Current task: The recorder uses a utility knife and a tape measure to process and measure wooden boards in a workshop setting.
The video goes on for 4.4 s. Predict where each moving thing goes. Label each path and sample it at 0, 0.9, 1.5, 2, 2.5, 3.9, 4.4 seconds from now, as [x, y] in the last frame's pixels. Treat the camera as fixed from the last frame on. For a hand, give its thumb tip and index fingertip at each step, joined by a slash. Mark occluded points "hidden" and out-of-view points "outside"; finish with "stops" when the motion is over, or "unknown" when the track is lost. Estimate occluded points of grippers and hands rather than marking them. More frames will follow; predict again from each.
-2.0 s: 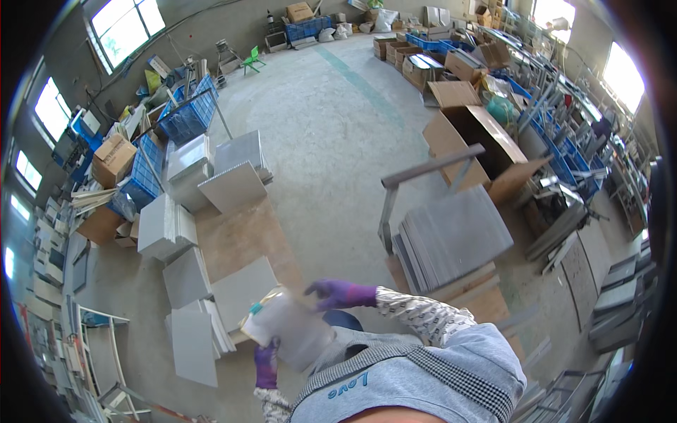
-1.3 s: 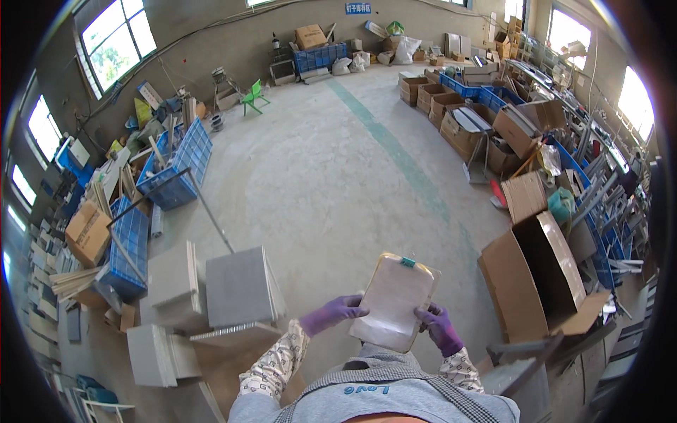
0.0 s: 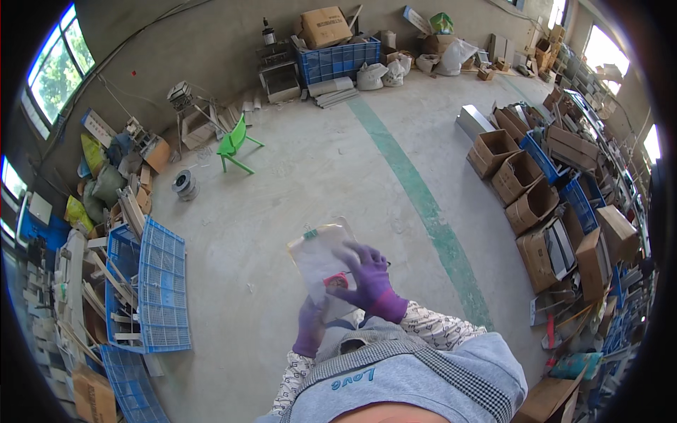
clipboard with white paper: [328, 264] [272, 67] [256, 48] [263, 41] [261, 49] stops
red tape measure: [336, 283] [273, 72] [259, 50] [265, 42] [260, 49] stops
small green plastic chair: [236, 144] [236, 144] [236, 144] [240, 141] [236, 158] [275, 139] [278, 129]
left hand: [321, 300]/[323, 287] [267, 79]/[271, 82] [245, 92]/[248, 100] [246, 126]/[250, 132] [243, 140]/[244, 144] [252, 123]/[250, 124] [251, 111]/[252, 112]
right hand: [334, 293]/[340, 251] [286, 71]/[288, 78] [265, 53]/[266, 54] [273, 48]/[272, 47] [285, 52]/[284, 55] [300, 95]/[301, 97] [308, 97]/[309, 99]

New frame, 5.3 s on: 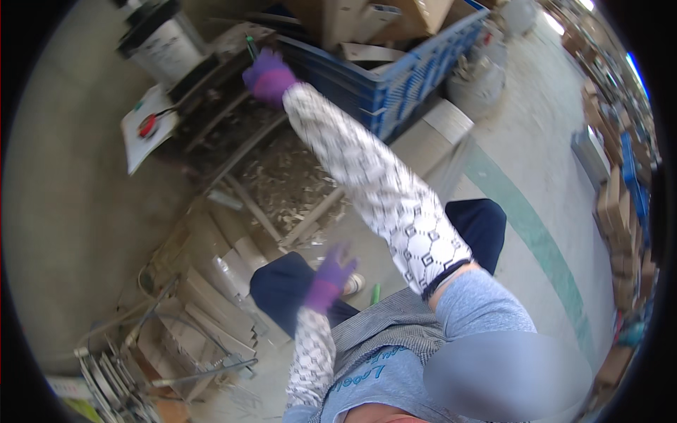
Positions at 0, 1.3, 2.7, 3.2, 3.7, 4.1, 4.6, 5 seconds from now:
green and black utility knife: [253, 49] [456, 178] [388, 223] [397, 216] [381, 151] [311, 183] [269, 180] [272, 178]
bundle of grey rectangular tubes: [428, 141] [400, 165] [321, 198] [311, 197] [321, 216] [332, 219] stops
clear plastic wrap: [436, 134] [408, 164] [326, 206] [317, 204] [324, 220] [337, 222] stops
white wrapping paper: [450, 121] [439, 157] [337, 222] [329, 220] [358, 249] [372, 256] [377, 254] [378, 253]
left hand: [359, 260]/[348, 243] [404, 185]/[369, 175] [316, 232]/[314, 230] [313, 225]/[311, 228] [346, 253]/[329, 252] [355, 259]/[337, 258] stops
right hand: [247, 74]/[261, 60] [452, 173]/[443, 179] [379, 235]/[380, 241] [382, 225]/[387, 233] [385, 159]/[392, 166] [333, 185]/[334, 181] [296, 179]/[291, 167] [299, 177]/[295, 166]

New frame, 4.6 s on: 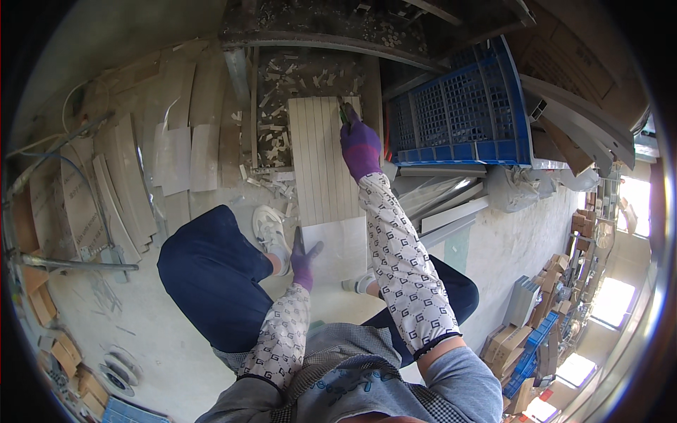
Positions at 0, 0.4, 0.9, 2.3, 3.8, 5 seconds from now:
green and black utility knife: [346, 114] [349, 114] [348, 113] [373, 210] [364, 174] [358, 157]
bundle of grey rectangular tubes: [328, 187] [330, 189] hidden [345, 180] [336, 137] [333, 138]
clear plastic wrap: [328, 192] [331, 193] hidden [344, 186] [337, 145] [333, 147]
white wrapping paper: [336, 250] [338, 250] hidden [356, 233] [341, 172] [340, 169]
right hand: [346, 127]/[350, 108] [349, 126]/[353, 111] [349, 126]/[351, 109] [376, 220]/[372, 213] [367, 180]/[364, 175] [361, 168]/[359, 151]

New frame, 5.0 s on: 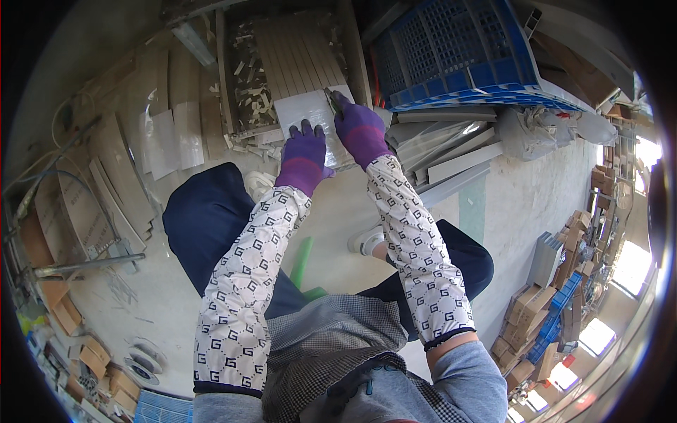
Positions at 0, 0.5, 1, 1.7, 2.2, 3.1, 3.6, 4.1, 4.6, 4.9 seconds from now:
green and black utility knife: [334, 103] [336, 107] [340, 127] [351, 136] [360, 142] [396, 158] [350, 110] [359, 149] [350, 116] [338, 122]
clear plastic wrap: [306, 97] [307, 98] [300, 99] [305, 92] [317, 95] [317, 95] [310, 86] [315, 87] [311, 93] [312, 92]
left hand: [327, 174]/[316, 127] [334, 173]/[319, 127] [333, 173]/[320, 131] [328, 174]/[317, 138] [334, 174]/[324, 141] [323, 154]/[313, 143] [329, 144]/[327, 137] [336, 147]/[332, 143] [337, 148]/[332, 142] [336, 147]/[334, 134]
right hand: [339, 114]/[335, 96] [344, 106]/[344, 108] [348, 132]/[351, 131] [352, 141]/[356, 146] [358, 150]/[361, 151] [386, 191]/[382, 170] [349, 142]/[346, 130] [364, 163]/[362, 144] [350, 145]/[365, 118] [346, 149]/[352, 134]

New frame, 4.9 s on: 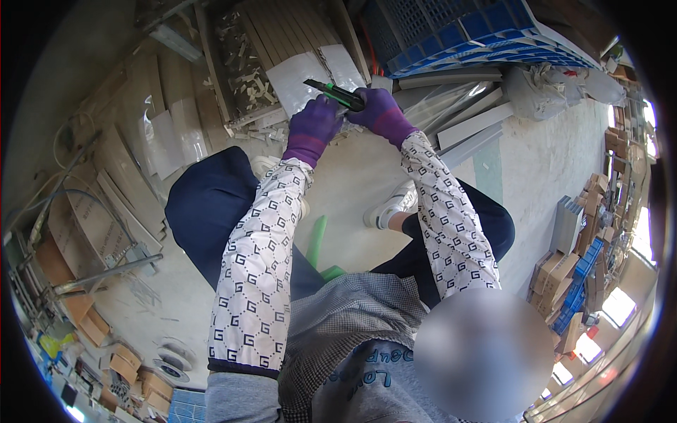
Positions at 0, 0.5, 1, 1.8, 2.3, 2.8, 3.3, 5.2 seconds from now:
green and black utility knife: [336, 94] [330, 54] [371, 67] [365, 135] [330, 129] [327, 137] [385, 125] hidden
clear plastic wrap: [306, 69] [307, 65] [303, 68] [298, 71] [293, 70] [292, 70] [231, 105] [170, 102]
white wrapping paper: [316, 80] [324, 92] [323, 89] [305, 87] [301, 88] [300, 90] [180, 130] [180, 130]
left hand: [338, 119]/[334, 106] [338, 100]/[313, 67] [327, 87]/[326, 75] [325, 118]/[321, 111] [314, 124]/[312, 113] [310, 119]/[311, 114] [230, 139]/[217, 131] [293, 108]/[288, 103]
right hand: [348, 119]/[353, 104] [333, 72]/[337, 50] [373, 86]/[381, 75] [365, 150]/[369, 141] [334, 144]/[341, 139] [329, 151]/[338, 146] [364, 141]/[383, 128] unknown

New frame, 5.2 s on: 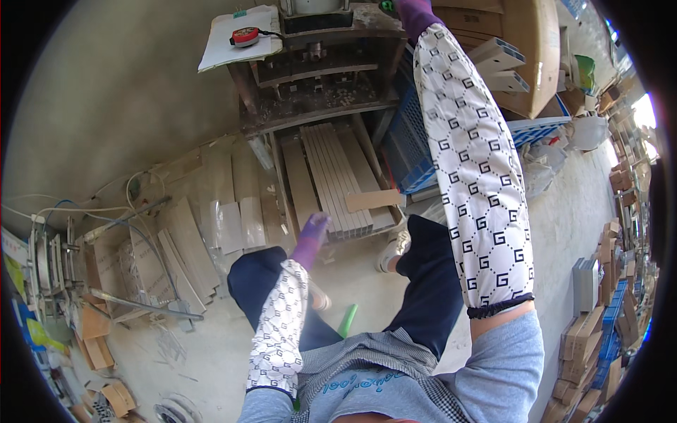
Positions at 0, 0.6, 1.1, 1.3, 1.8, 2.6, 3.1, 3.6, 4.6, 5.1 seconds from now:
red tape measure: [244, 37] [244, 37] [244, 37] [244, 37] [244, 37] [244, 37] [244, 37] [244, 37] [226, 46] [300, 232]
green and black utility knife: [388, 7] hidden hidden hidden [353, 21] stops
bundle of grey rectangular tubes: [335, 180] [335, 180] [302, 184] [295, 188] stops
brown cardboard strip: [372, 200] [362, 211] [321, 226] [311, 234] [328, 234] hidden hidden hidden [362, 294] [362, 294]
brown cardboard strip: hidden [269, 227] [255, 228] [252, 235] hidden hidden hidden hidden hidden hidden
single grey rectangular tube: hidden hidden hidden hidden hidden [310, 192] [310, 184] [312, 184] [226, 192] [261, 219]
left hand: [323, 220]/[318, 218] [288, 237]/[258, 233] [264, 240]/[254, 240] [263, 249]/[252, 248] [280, 225]/[253, 207] [317, 158]/[305, 158] [307, 140]/[303, 147] [310, 143]/[303, 151] [243, 188]/[244, 173] [276, 234]/[278, 204]
right hand: [374, 10]/[378, 7] [350, 198]/[363, 190] [322, 209]/[332, 200] [315, 216]/[323, 210] [334, 224]/[341, 214] [331, 297]/[330, 265] [336, 251]/[332, 238] [337, 250]/[327, 252] [218, 55]/[240, 42] [288, 250]/[294, 215]

